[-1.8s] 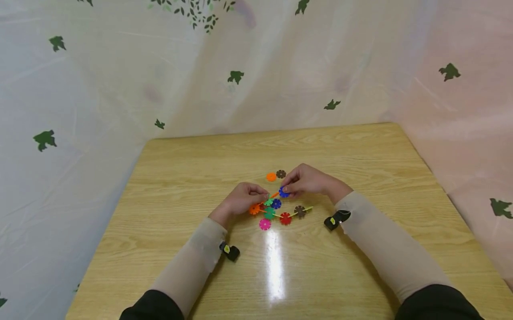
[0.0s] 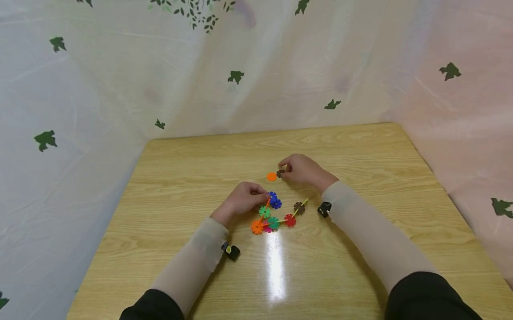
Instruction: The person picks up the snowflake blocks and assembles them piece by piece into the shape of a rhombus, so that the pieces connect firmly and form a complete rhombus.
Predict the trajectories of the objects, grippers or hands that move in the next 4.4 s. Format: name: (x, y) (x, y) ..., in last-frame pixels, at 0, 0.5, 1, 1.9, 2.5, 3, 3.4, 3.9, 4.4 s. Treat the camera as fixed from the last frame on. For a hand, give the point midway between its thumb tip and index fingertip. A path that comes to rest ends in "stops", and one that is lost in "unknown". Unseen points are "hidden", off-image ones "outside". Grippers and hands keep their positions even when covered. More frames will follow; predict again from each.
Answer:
brown snowflake block: (281, 173) (283, 181) (280, 194) (276, 194) stops
blue snowflake block: (277, 204) (277, 204) (277, 204) (277, 204) (277, 201) (283, 190) (282, 193) stops
right hand: (281, 172) (284, 182) (282, 196) (279, 195) (278, 202) (284, 189) (283, 190) (280, 190) (279, 190)

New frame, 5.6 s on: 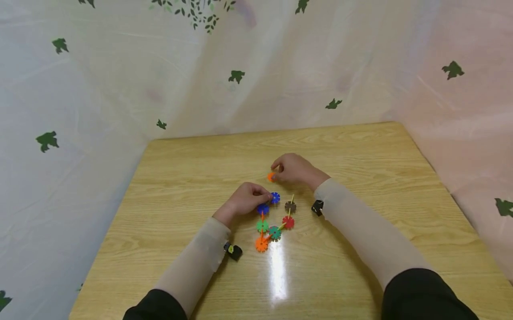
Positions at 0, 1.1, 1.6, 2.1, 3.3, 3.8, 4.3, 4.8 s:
multicolored snowflake block chain: (274, 231) (275, 231) (275, 231) (273, 231) (260, 224) (266, 228) stops
blue snowflake block: (275, 198) (275, 198) (274, 198) (273, 198) (258, 190) (265, 193) (269, 196) (273, 198)
orange snowflake block: (272, 177) (280, 190) (278, 190) (276, 192) (263, 184) (270, 187) (274, 191) (278, 192)
pink snowflake block: hidden hidden hidden hidden (286, 219) (302, 195) (301, 197) (293, 186)
left hand: (273, 197) (272, 197) (272, 197) (271, 197) (256, 190) (263, 193) (268, 194) (275, 193)
right hand: (272, 174) (282, 189) (279, 191) (276, 193) (294, 225) (304, 194) (304, 196) (293, 183)

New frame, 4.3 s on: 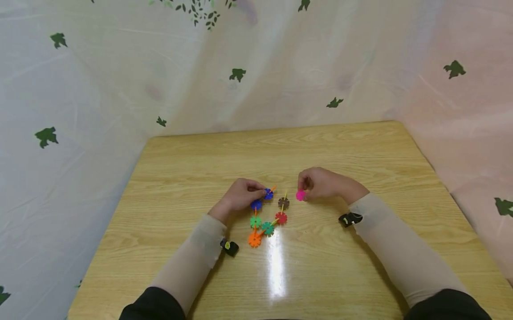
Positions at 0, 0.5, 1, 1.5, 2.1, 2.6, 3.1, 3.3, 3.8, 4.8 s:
multicolored snowflake block chain: (268, 228) (268, 228) (268, 229) (266, 230) (267, 231) (269, 229) (289, 231) (289, 230) (296, 228) (298, 228)
blue snowflake block: (269, 195) (272, 197) (272, 200) (271, 200) (271, 200) (270, 197) (277, 206) stops
pink snowflake block: (301, 196) (293, 185) (287, 187) (286, 188) (283, 189) (278, 183) (276, 192) stops
right hand: (303, 195) (293, 182) (285, 184) (285, 184) (281, 186) (285, 193) (285, 195) (285, 198) (284, 197) (280, 197)

